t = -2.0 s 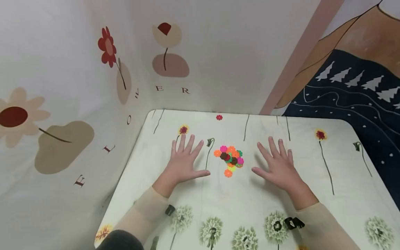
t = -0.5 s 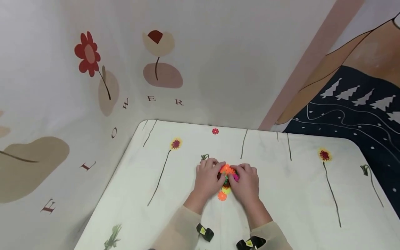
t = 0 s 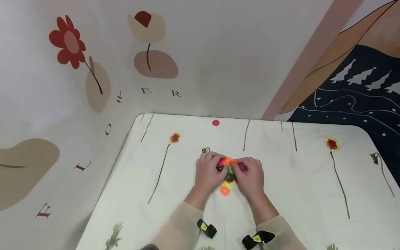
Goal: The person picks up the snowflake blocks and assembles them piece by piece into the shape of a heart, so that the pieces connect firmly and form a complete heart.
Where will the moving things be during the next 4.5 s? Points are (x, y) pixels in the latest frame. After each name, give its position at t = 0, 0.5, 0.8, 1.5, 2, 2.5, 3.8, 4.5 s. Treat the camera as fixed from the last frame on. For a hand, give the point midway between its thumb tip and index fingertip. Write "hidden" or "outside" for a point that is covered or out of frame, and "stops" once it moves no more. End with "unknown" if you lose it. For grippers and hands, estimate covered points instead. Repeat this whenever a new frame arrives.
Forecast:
left hand: (220, 162) (223, 163) (220, 160) (218, 158) (219, 160) (219, 158) (217, 157) (214, 155)

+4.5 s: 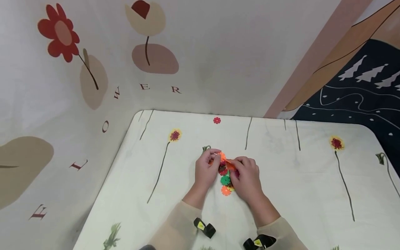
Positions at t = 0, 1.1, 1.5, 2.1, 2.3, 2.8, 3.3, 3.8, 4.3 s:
orange snowflake block: (231, 167) (236, 161) (236, 160) (236, 160) (236, 160) (236, 160) (233, 161) stops
right hand: (224, 166) (231, 159) (232, 158) (232, 158) (232, 158) (232, 159) (230, 159) (220, 172) (221, 173)

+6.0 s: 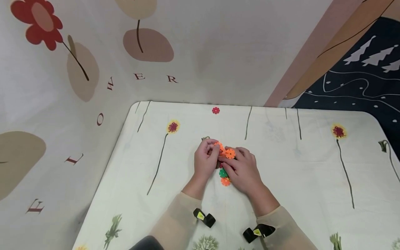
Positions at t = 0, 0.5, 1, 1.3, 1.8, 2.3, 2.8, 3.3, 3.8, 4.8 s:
right hand: (216, 162) (215, 164) (218, 159) (221, 158) (233, 148) (235, 148) (233, 150) (230, 153) stops

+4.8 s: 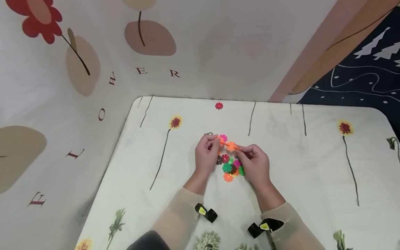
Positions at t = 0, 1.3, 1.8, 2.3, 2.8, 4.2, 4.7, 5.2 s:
orange snowflake block: (221, 142) (220, 137) (223, 137) (227, 136) (231, 136) (224, 129) (227, 130) (227, 131)
orange snowflake block: (226, 144) hidden hidden hidden hidden (224, 134) (226, 136) (227, 136)
orange snowflake block: (231, 147) (229, 147) (228, 148) (229, 149) (229, 149) (224, 140) (225, 142) (225, 143)
orange snowflake block: (238, 149) (236, 150) (236, 149) (235, 150) (234, 153) (230, 144) stops
left hand: (213, 138) (218, 137) (218, 138) (223, 142) (224, 144) (217, 137) (219, 138) (220, 139)
right hand: (232, 151) (229, 152) (229, 150) (228, 151) (227, 153) (213, 162) (212, 168) (214, 167)

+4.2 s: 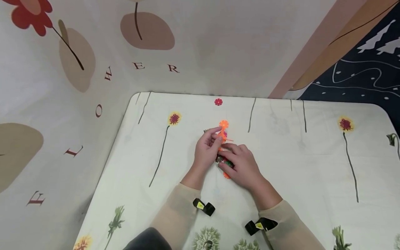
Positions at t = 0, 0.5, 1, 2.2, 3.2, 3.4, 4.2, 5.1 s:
orange snowflake block: hidden (221, 155) (221, 159) (238, 144) (237, 145) stops
right hand: (213, 159) (212, 164) (214, 164) (233, 142) (233, 143) (233, 143) (233, 144) (230, 144)

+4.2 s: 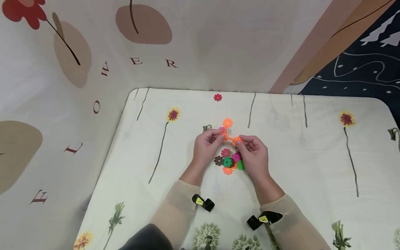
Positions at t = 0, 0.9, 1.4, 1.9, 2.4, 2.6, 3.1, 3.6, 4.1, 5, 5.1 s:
orange snowflake block: (227, 123) (228, 123) (216, 122) (212, 121) (213, 122) (214, 122) (215, 123) (216, 123) (216, 123) stops
orange snowflake block: (226, 135) (221, 135) (214, 135) (211, 134) (212, 135) (212, 135) (212, 136) stops
orange snowflake block: (231, 139) (228, 138) (221, 137) hidden hidden hidden hidden hidden hidden hidden hidden
orange snowflake block: (236, 140) (234, 141) (229, 137) (225, 135) (226, 137) (227, 137) (227, 137) stops
orange snowflake block: (228, 170) (228, 170) (228, 170) (228, 170) (228, 170) (226, 167) (226, 168) (229, 172) (232, 175) (230, 163) (236, 145)
green snowflake block: (228, 162) (228, 162) (228, 162) (227, 162) (235, 155) (234, 154) (232, 150) stops
brown snowflake block: hidden hidden hidden hidden hidden (231, 160) (230, 160) (236, 159) (242, 166) stops
left hand: (220, 134) (220, 133) (216, 129) (212, 128) (213, 128) (213, 128) (215, 129) (216, 130) stops
right hand: (232, 140) (229, 140) (226, 146) (216, 163) (222, 154) (219, 161) (220, 167) (225, 170) (230, 174) (229, 162) (232, 152)

